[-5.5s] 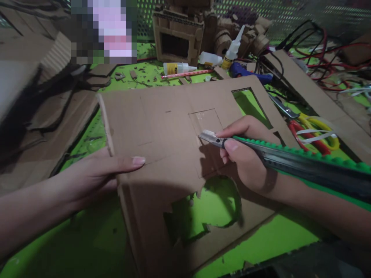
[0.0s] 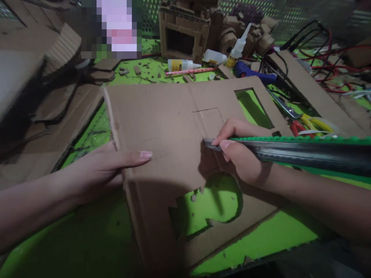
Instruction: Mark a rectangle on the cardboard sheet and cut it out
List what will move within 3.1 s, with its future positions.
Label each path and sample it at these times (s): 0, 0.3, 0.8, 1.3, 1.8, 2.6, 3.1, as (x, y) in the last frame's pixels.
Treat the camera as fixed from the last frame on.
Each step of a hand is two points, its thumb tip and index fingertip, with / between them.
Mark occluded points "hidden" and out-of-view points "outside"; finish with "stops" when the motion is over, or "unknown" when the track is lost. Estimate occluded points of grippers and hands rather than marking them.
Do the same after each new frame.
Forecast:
green and black utility knife: (290, 151) (293, 145) (292, 139) (304, 127) (288, 131) (275, 142) (276, 143)
right hand: (214, 141)/(221, 153) (219, 137)/(224, 150) (217, 137)/(221, 149) (233, 120)/(235, 132) (217, 114)/(211, 119) (210, 125)/(208, 129) (205, 127)/(205, 133)

